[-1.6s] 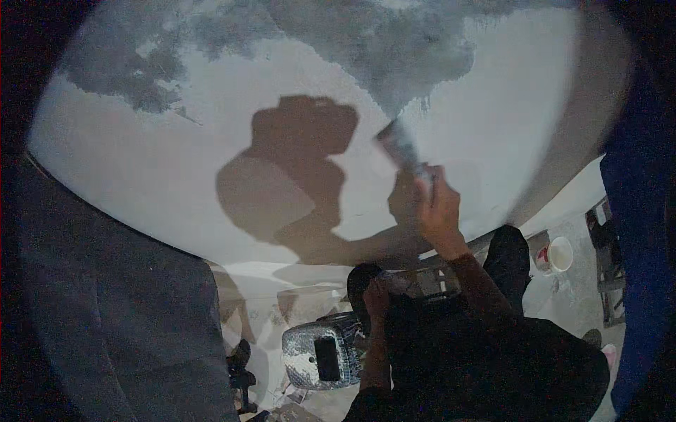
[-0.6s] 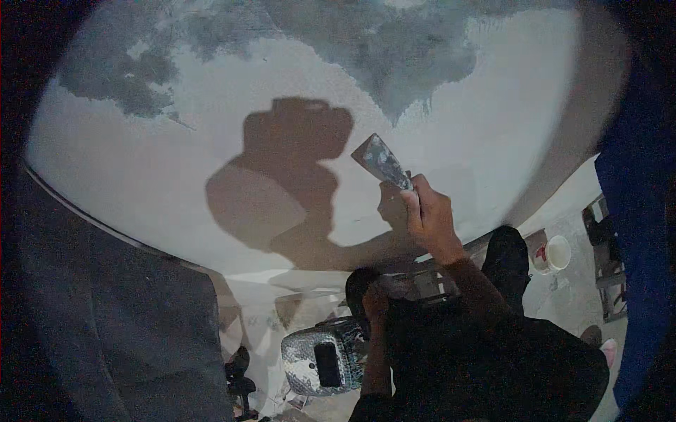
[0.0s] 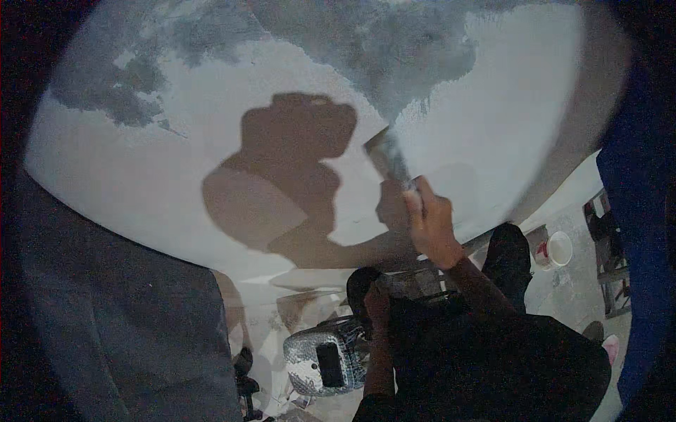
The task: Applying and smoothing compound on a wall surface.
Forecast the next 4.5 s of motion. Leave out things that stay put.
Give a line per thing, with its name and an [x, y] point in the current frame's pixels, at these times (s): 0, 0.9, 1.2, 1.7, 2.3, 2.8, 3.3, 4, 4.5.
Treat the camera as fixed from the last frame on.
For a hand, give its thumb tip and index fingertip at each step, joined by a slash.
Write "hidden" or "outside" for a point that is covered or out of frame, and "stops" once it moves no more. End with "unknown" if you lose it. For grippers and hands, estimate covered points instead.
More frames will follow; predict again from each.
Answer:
metal putty knife: [401, 176] [424, 150] [443, 148] [438, 143] [466, 133] [443, 140] [458, 131] [469, 130] [507, 115]
worn sandpaper sheet: [392, 284] [397, 284] [412, 281] [401, 282] [400, 284] [402, 283] [396, 282] [397, 282] [403, 281]
left hand: [388, 287]/[380, 281] [390, 286]/[382, 281] [400, 287]/[394, 281] [388, 279]/[379, 273] [394, 285]/[386, 279] [391, 279]/[385, 273] [395, 280]/[389, 276] [394, 284]/[386, 279] [391, 284]/[384, 282]
right hand: [415, 190]/[418, 181] [433, 166]/[436, 172] [454, 161]/[451, 172] [456, 157]/[450, 165] [466, 151]/[456, 161] [448, 161]/[441, 166] [473, 152]/[461, 161] [462, 159]/[456, 154] [477, 142]/[471, 148]

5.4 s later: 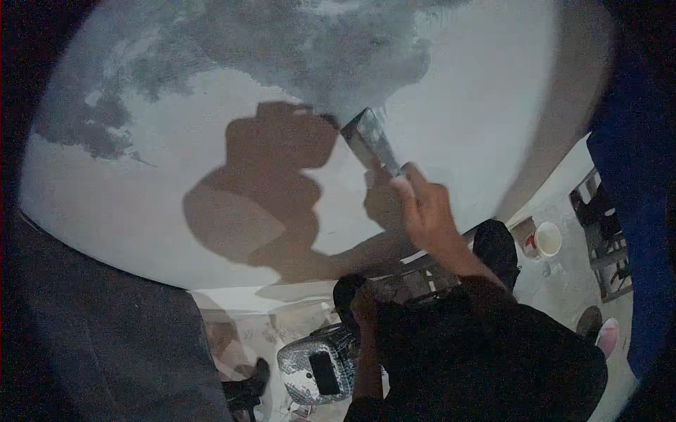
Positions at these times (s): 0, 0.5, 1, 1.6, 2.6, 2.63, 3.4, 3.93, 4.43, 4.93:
metal putty knife: [389, 160] [458, 199] [467, 243] [479, 247] [473, 247] [469, 249] [482, 244] [473, 178] [411, 156] [409, 143]
worn sandpaper sheet: [377, 289] [391, 284] [386, 265] [366, 119] [385, 102] [383, 94] [453, 81] [383, 260] [371, 279] [366, 282]
left hand: [387, 283]/[380, 275] [375, 279]/[367, 272] [364, 279]/[357, 267] [408, 142]/[397, 116] [437, 96]/[406, 59] [426, 80]/[394, 45] [502, 110]/[449, 36] [393, 267]/[385, 252] [376, 282]/[365, 273] [373, 280]/[363, 274]
right hand: [439, 164]/[433, 162] [463, 213]/[463, 204] [474, 263]/[468, 260] [482, 256]/[483, 256] [478, 262]/[479, 256] [478, 262]/[479, 257] [483, 256]/[488, 251] [482, 197]/[482, 192] [420, 172]/[423, 180] [423, 162]/[428, 180]

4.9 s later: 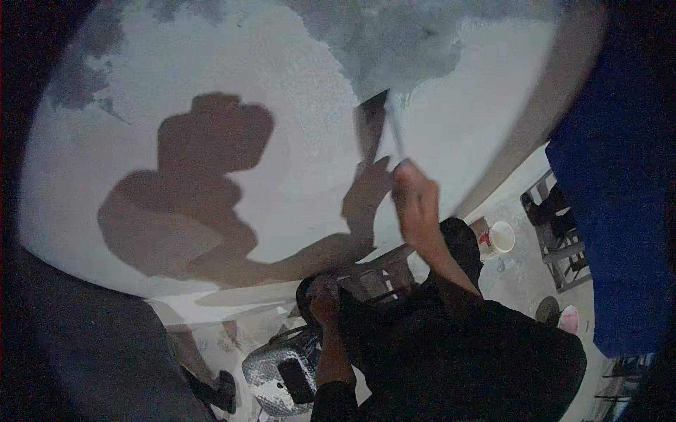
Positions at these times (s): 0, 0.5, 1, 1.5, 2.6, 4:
metal putty knife: [399, 142] [424, 140] [457, 127] [475, 125] [403, 169] [450, 160]
left hand: [332, 286]/[322, 280] [332, 289]/[321, 285] [330, 290]/[327, 294] [334, 294]/[325, 289] [333, 292]/[325, 294] [326, 287]/[320, 281]
right hand: [415, 159]/[412, 177] [421, 167]/[406, 180] [431, 158]/[415, 167] [457, 150]/[435, 170] [417, 179]/[419, 197] [454, 173]/[459, 169]

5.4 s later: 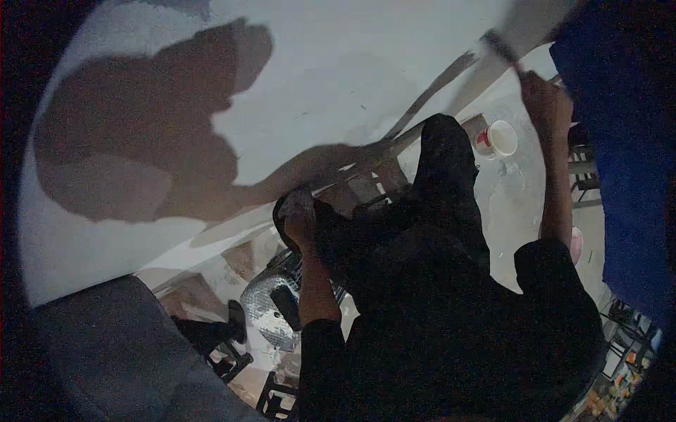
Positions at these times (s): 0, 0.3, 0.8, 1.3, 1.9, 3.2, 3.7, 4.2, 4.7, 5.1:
metal putty knife: [511, 60] [551, 57] [460, 82] [469, 86] [460, 85] [473, 77] [500, 39] [490, 64] [491, 25] [478, 59]
left hand: [303, 205]/[293, 194] [301, 204]/[293, 194] [302, 208]/[292, 198] [307, 209]/[293, 200] [306, 209]/[290, 198] [302, 210]/[291, 209] [309, 203]/[297, 198] [297, 217]/[285, 213] [325, 201]/[310, 204] [295, 210]/[283, 203]
right hand: [518, 76]/[527, 84] [552, 77]/[556, 71] [451, 104]/[462, 85] [463, 95]/[475, 74] [452, 93]/[462, 77] [475, 89]/[483, 67] [482, 61]/[498, 37] [477, 64]/[487, 41] [483, 56]/[491, 36] [475, 69]/[485, 48]

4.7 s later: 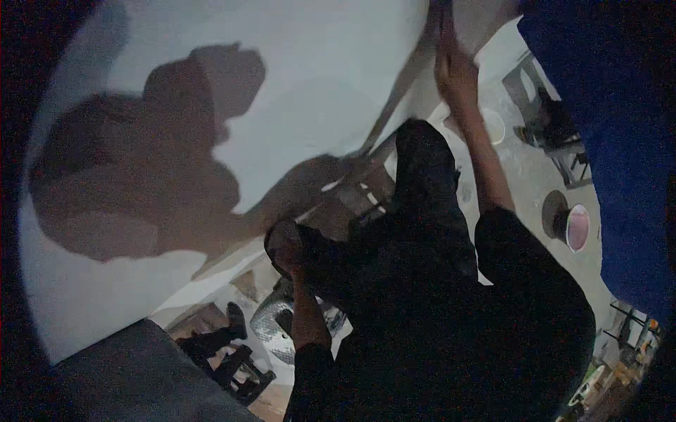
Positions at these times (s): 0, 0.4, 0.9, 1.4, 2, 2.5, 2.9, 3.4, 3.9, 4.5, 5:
metal putty knife: [444, 21] [439, 61] [448, 35] outside [453, 51] [440, 72] [446, 76] [456, 166] [447, 154] [448, 143] [447, 140]
worn sandpaper sheet: [283, 235] [286, 233] [288, 232] [286, 238] [292, 222] [288, 232] [291, 234] [272, 250] [107, 250] [143, 242] hidden
left hand: [310, 229]/[297, 234] [290, 236]/[278, 231] [296, 236]/[284, 232] [291, 244]/[280, 240] [300, 226]/[289, 222] [291, 230]/[281, 224] [300, 235]/[291, 236] [267, 262]/[258, 264] [114, 214]/[110, 240] [142, 198]/[107, 234] [53, 223]/[45, 253]
right hand: [441, 58]/[446, 34] [437, 74]/[443, 47] [439, 40]/[445, 11] [438, 16]/outside [440, 59]/[446, 32] [434, 74]/[443, 51] [436, 73]/[446, 48] [450, 162]/[451, 148] [446, 165]/[440, 147] [447, 157]/[441, 148] [448, 156]/[444, 145]

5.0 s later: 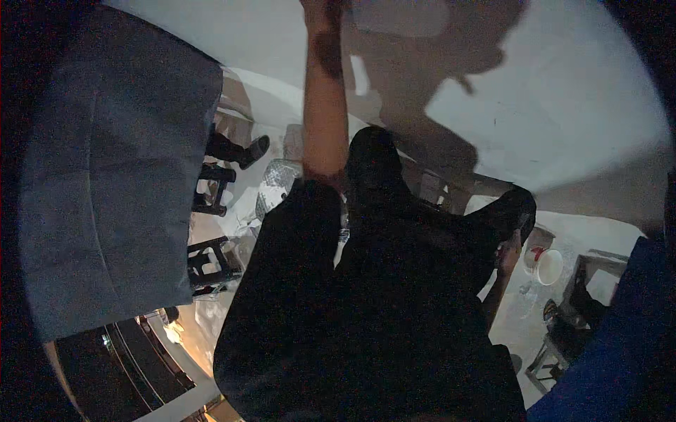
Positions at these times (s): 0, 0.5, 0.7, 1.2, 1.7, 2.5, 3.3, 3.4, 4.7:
metal putty knife: [520, 230] [506, 218] [509, 222] [488, 207] [528, 65] [574, 113] hidden hidden hidden
worn sandpaper sheet: hidden hidden hidden [356, 94] [361, 161] [371, 158] [375, 160] stops
right hand: [508, 239]/[513, 231] [491, 234]/[492, 227] [498, 234]/[502, 226] [483, 219]/[489, 208] [520, 86]/[536, 54] [555, 140]/[577, 110] unknown

